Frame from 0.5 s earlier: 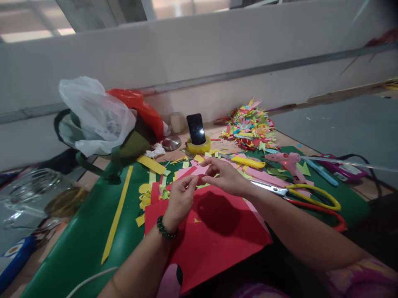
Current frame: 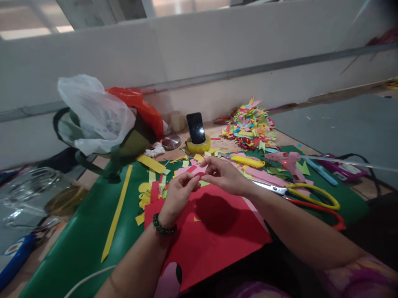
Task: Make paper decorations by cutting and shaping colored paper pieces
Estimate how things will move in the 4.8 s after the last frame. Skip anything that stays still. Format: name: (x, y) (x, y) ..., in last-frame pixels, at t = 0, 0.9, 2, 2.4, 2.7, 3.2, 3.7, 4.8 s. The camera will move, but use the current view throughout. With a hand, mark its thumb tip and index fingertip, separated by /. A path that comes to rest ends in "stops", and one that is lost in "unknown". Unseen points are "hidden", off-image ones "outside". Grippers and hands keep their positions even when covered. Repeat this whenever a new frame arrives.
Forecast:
left hand: (202, 175)/(198, 184) (207, 179)/(202, 182) (202, 183)/(197, 175) (201, 181)/(196, 172) (203, 182)/(197, 174) (204, 182)/(198, 175) (200, 177)/(196, 167) (199, 175)/(194, 164)
right hand: (202, 177)/(201, 169) (204, 179)/(201, 171) (201, 185)/(201, 187) (201, 182)/(204, 183) (199, 181)/(203, 183) (199, 178)/(202, 181) (198, 180)/(200, 174) (198, 179)/(204, 171)

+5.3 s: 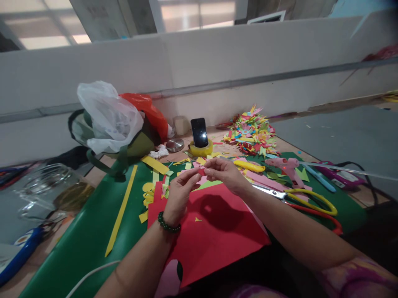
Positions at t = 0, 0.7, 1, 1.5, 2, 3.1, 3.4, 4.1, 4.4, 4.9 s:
left hand: (201, 174)/(200, 169) (205, 177)/(204, 175) (206, 178)/(205, 176) (202, 177)/(199, 179) (204, 176)/(200, 176) (203, 174)/(198, 177) (200, 173)/(196, 173) (202, 176)/(199, 171) (203, 177)/(195, 163) (202, 181)/(195, 163)
right hand: (203, 172)/(205, 168) (204, 171)/(205, 170) (203, 171)/(205, 173) (200, 170)/(202, 175) (203, 177)/(207, 183) (203, 177)/(208, 183) (203, 176)/(205, 182) stops

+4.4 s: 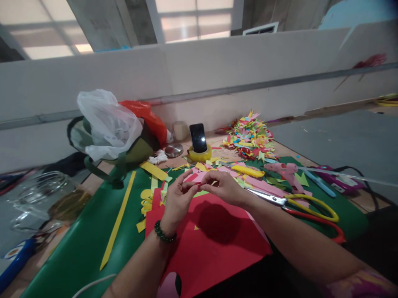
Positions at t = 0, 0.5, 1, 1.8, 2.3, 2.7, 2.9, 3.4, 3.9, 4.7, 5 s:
left hand: (203, 184)/(194, 169) (202, 187)/(195, 169) (201, 187)/(196, 170) (204, 184)/(200, 171) (204, 182)/(194, 167) (205, 184)/(201, 180) (206, 185)/(202, 181) (208, 186)/(202, 188) (206, 184)/(201, 187) (203, 181)/(199, 183) (203, 181)/(197, 179)
right hand: (200, 186)/(202, 188) (202, 186)/(203, 188) (203, 187)/(205, 190) (201, 186)/(204, 189) (201, 185)/(200, 177) (201, 184)/(201, 177) (203, 185)/(203, 178) (202, 184)/(202, 180) (200, 184)/(206, 190) (199, 179)/(203, 186) (198, 179)/(197, 185)

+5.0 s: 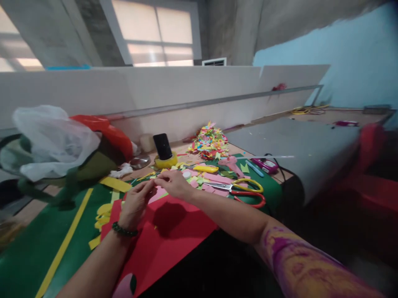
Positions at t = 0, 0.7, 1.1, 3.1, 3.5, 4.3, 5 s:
small red paper piece: (154, 181) (171, 184) (181, 230) (217, 190) (201, 219) (200, 220) (200, 223)
large scissors with red and yellow handles: (231, 188) (231, 188) (244, 186) (284, 217) (246, 252) (246, 253) (246, 256)
left hand: (157, 180)/(155, 182) (181, 191)/(173, 191) (193, 232)/(183, 226) (225, 190)/(216, 194) (209, 220)/(202, 227) (208, 221)/(203, 230) (207, 223)/(201, 232)
right hand: (155, 181)/(155, 187) (241, 196)/(236, 184) (253, 197)/(242, 173) (299, 245)/(263, 217) outside/(239, 266) outside/(239, 268) outside/(239, 272)

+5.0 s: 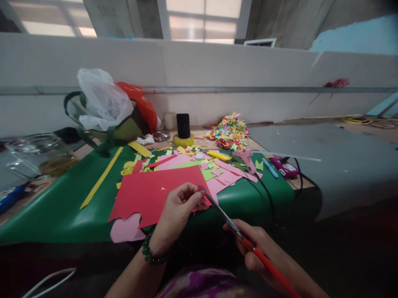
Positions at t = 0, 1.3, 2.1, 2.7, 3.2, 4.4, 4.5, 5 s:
small red paper piece: (201, 190) (206, 201) (204, 199) (204, 199) (199, 201) (196, 197) (197, 197) (197, 201)
large scissors with red and yellow handles: (235, 228) (230, 228) (231, 229) (231, 230) (243, 225) (231, 233) stops
left hand: (208, 191)/(201, 197) (213, 203)/(204, 204) (212, 202)/(204, 205) (212, 202)/(204, 205) (206, 203)/(199, 203) (203, 201)/(198, 204) (203, 201)/(197, 203) (202, 202)/(197, 206)
right hand: (251, 264)/(225, 240) (244, 264)/(218, 232) (242, 260)/(218, 229) (227, 258)/(217, 234) (263, 259)/(228, 223) (244, 270)/(224, 245) (251, 274)/(223, 244) (248, 275)/(227, 251)

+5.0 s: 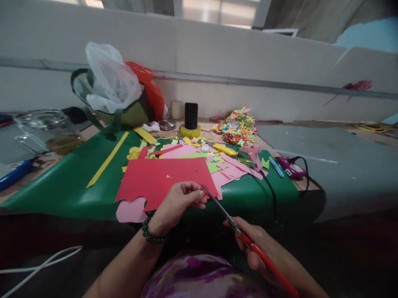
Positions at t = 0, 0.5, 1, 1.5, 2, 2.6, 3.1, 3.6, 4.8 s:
small red paper piece: (204, 190) (203, 191) (203, 189) (204, 186) (207, 190) (205, 185) (206, 185) (206, 187) (220, 195)
large scissors with red and yellow handles: (235, 225) (233, 226) (233, 224) (232, 223) (242, 230) (236, 226) (235, 227) (235, 226) (243, 187)
left hand: (210, 192)/(204, 196) (208, 193)/(203, 195) (209, 191)/(204, 194) (209, 188)/(204, 193) (213, 191)/(205, 197) (209, 189)/(203, 192) (209, 190)/(204, 194) (211, 189)/(205, 193) (224, 200)/(216, 204)
right hand: (254, 265)/(229, 241) (249, 262)/(225, 237) (244, 261)/(225, 234) (248, 262)/(225, 232) (242, 258)/(231, 239) (231, 247)/(223, 231) (239, 253)/(223, 233) (237, 255)/(225, 236) (223, 199)/(225, 185)

